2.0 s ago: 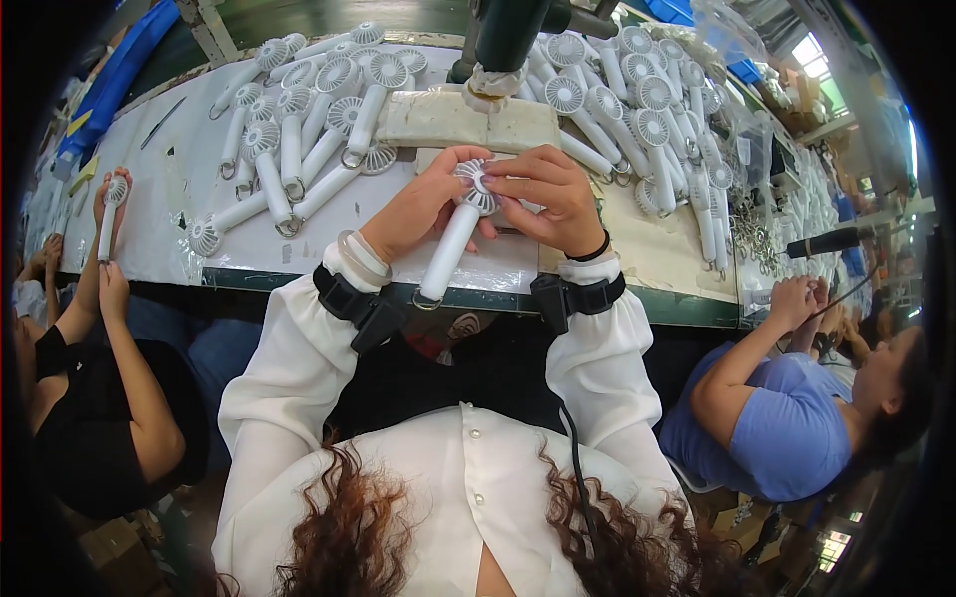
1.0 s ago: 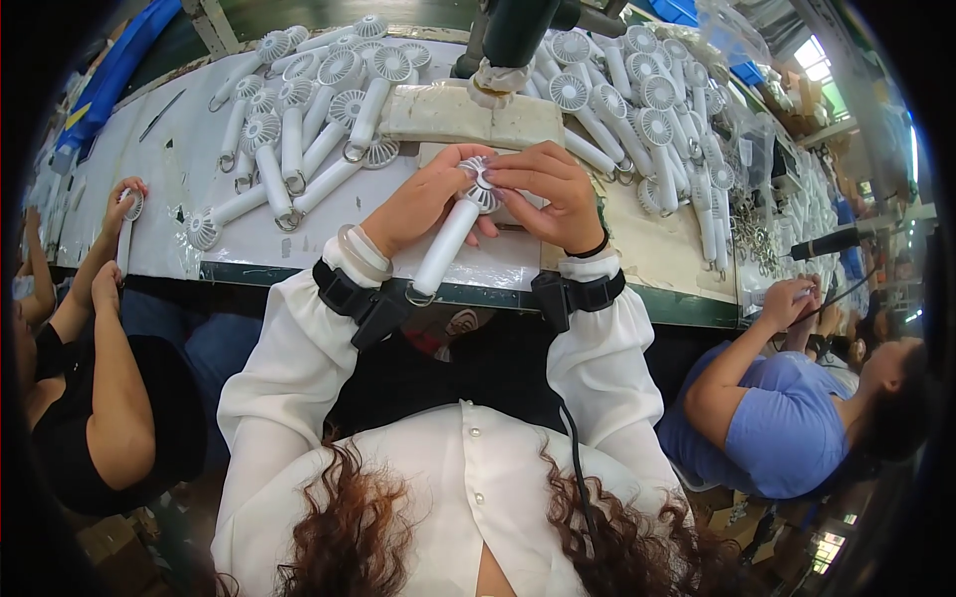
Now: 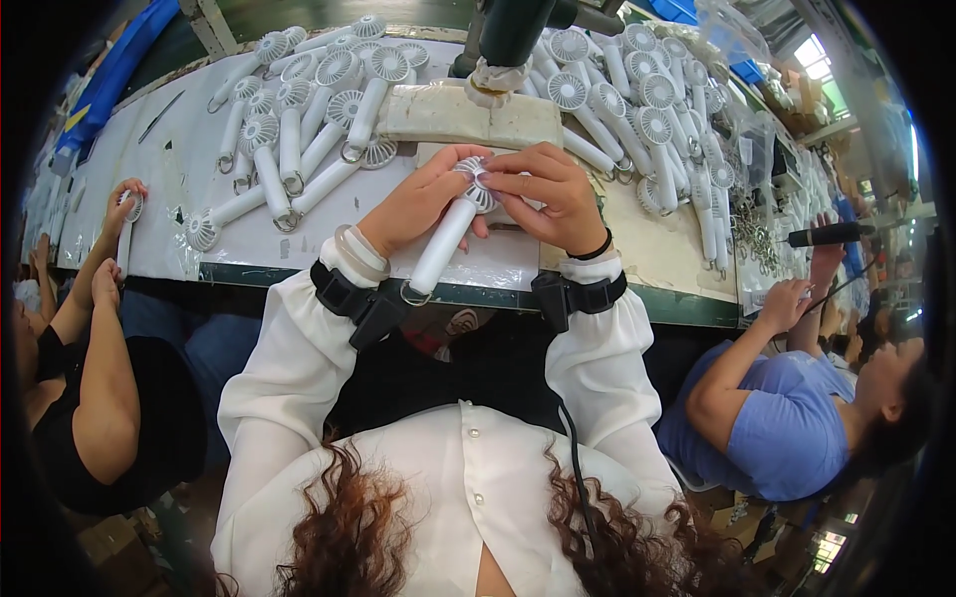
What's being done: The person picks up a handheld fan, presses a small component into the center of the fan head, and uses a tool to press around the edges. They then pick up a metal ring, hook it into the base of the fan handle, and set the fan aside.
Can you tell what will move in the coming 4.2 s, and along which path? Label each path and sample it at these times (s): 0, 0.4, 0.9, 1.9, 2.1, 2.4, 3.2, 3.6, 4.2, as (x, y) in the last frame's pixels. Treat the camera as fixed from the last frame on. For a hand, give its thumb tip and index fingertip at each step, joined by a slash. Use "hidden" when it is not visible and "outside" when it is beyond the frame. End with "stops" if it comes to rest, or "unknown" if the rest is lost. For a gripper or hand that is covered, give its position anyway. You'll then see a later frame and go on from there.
left hand: (472, 169)/(489, 159) (472, 174)/(487, 160) (468, 168)/(484, 156) (471, 168)/(477, 147) (473, 169)/(477, 144) (474, 176)/(476, 145) (468, 173)/(487, 150) stops
right hand: (507, 195)/(488, 180) (513, 197)/(488, 180) (504, 189)/(484, 168) (491, 187)/(488, 157) (496, 179)/(492, 153) (490, 177)/(485, 154) (501, 183)/(494, 164) (504, 184)/(495, 170) (510, 186)/(495, 173)

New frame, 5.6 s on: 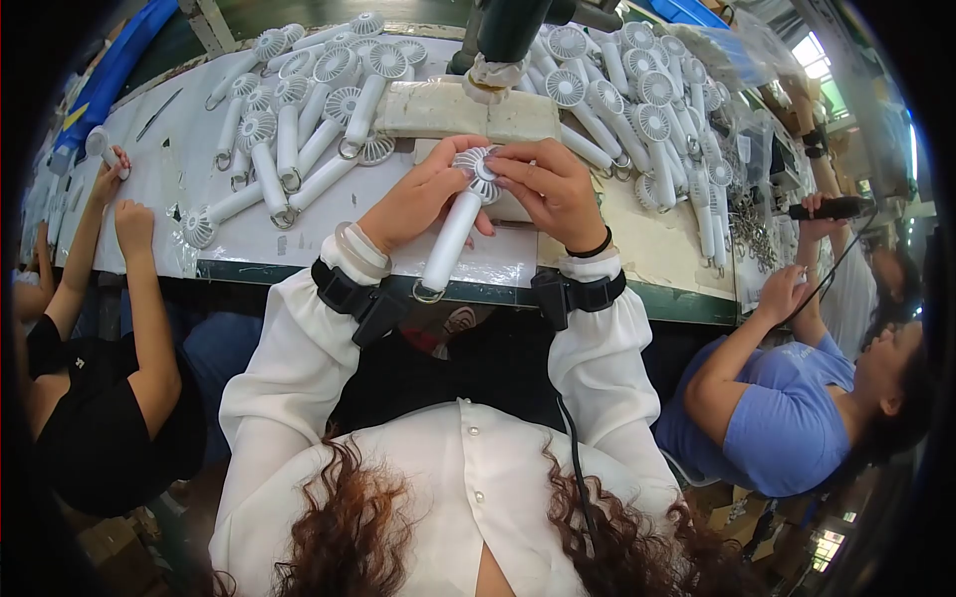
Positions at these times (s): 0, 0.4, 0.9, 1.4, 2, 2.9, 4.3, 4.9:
white handheld fan: (460, 215) (459, 218) (450, 219) (452, 221) (452, 220) (447, 215) (481, 169) (459, 160)
left hand: (467, 171)/(487, 149) (471, 171)/(489, 154) (475, 162)/(491, 159) (477, 168)/(497, 160) (469, 177)/(492, 158) (464, 175)/(481, 148) (488, 199)/(469, 141) (472, 160)/(465, 120)
right hand: (503, 181)/(494, 164) (502, 182)/(496, 167) (505, 181)/(494, 166) (502, 190)/(491, 173) (506, 192)/(490, 175) (506, 193)/(480, 175) (506, 141)/(518, 118) (494, 139)/(490, 118)

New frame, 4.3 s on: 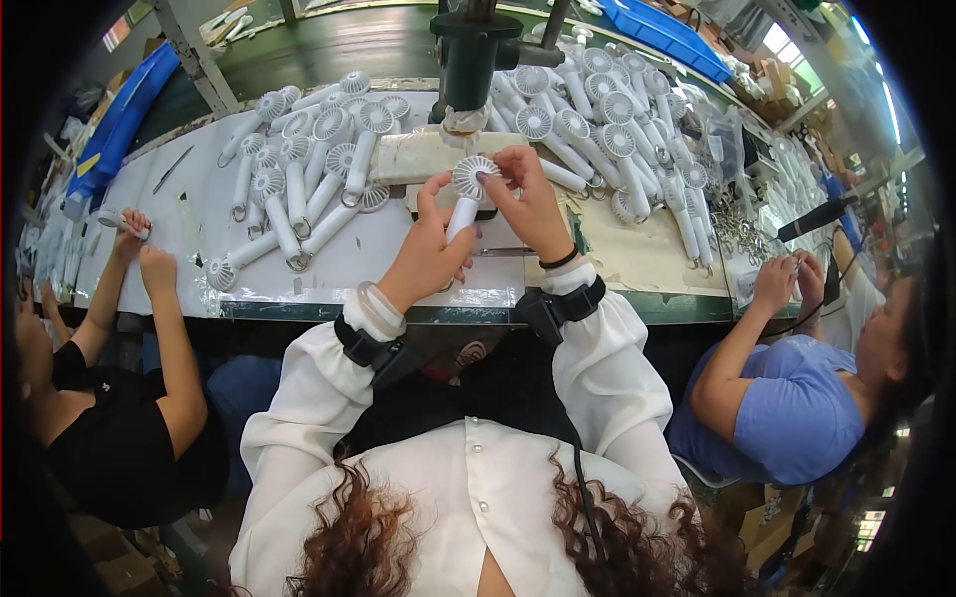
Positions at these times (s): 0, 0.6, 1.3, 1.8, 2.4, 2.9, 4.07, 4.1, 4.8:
white handheld fan: (466, 206) (447, 201) (446, 189) (447, 178) (450, 171) (450, 172) (482, 207) (482, 208) (319, 147)
metal press lever: (556, 21) (556, 21) (556, 21) (556, 21) (609, 76) (553, 143) (560, 4) stops
left hand: (475, 232)/(453, 182) (458, 199)/(449, 164) (456, 207)/(449, 181) (449, 197)/(444, 176) (456, 190)/(450, 169) (458, 191)/(434, 179) (477, 243)/(468, 220) (477, 243)/(467, 219) (325, 175)/(310, 141)
right hand: (485, 179)/(494, 157) (475, 178)/(468, 159) (475, 185)/(460, 159) (587, 4)/outside (778, 57)/(660, 12) (506, 252)/(510, 250) (493, 182)/(489, 159) (497, 180)/(490, 159) (532, 167)/(503, 161)

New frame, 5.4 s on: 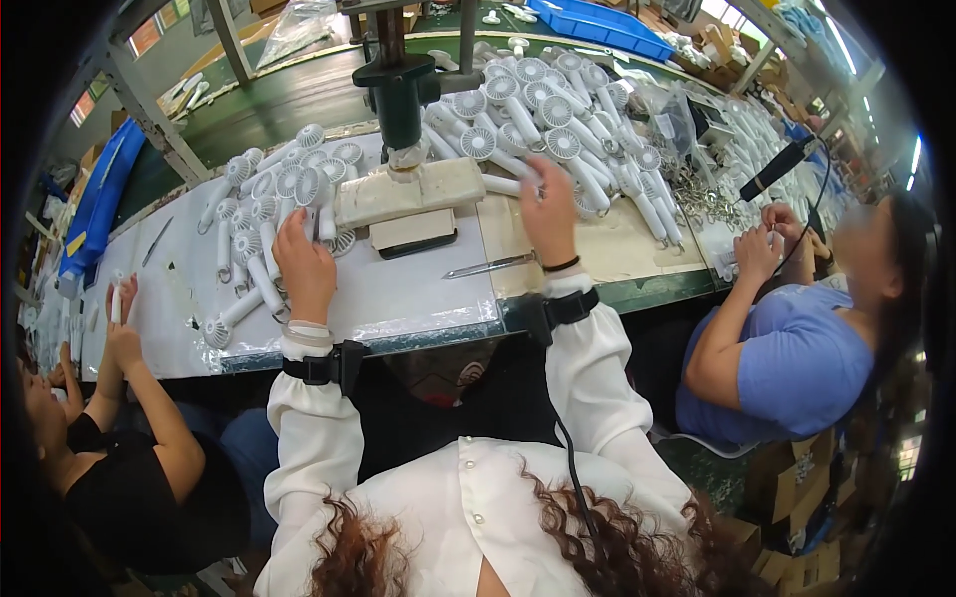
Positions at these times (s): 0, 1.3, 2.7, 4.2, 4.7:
white handheld fan: (580, 169) (434, 264) (439, 285) (429, 286) (430, 282)
small round fan cap with green inside: hidden (395, 220) (434, 221) (428, 235) (427, 236)
left hand: (310, 245)/(300, 211) (408, 245)/(423, 231) (433, 255)/(435, 244) (423, 247)/(429, 244) (417, 250)/(428, 240)
right hand: (520, 181)/(529, 158) (454, 258)/(439, 263) (443, 227)/(429, 215) (441, 241)/(430, 230) (444, 244)/(430, 234)

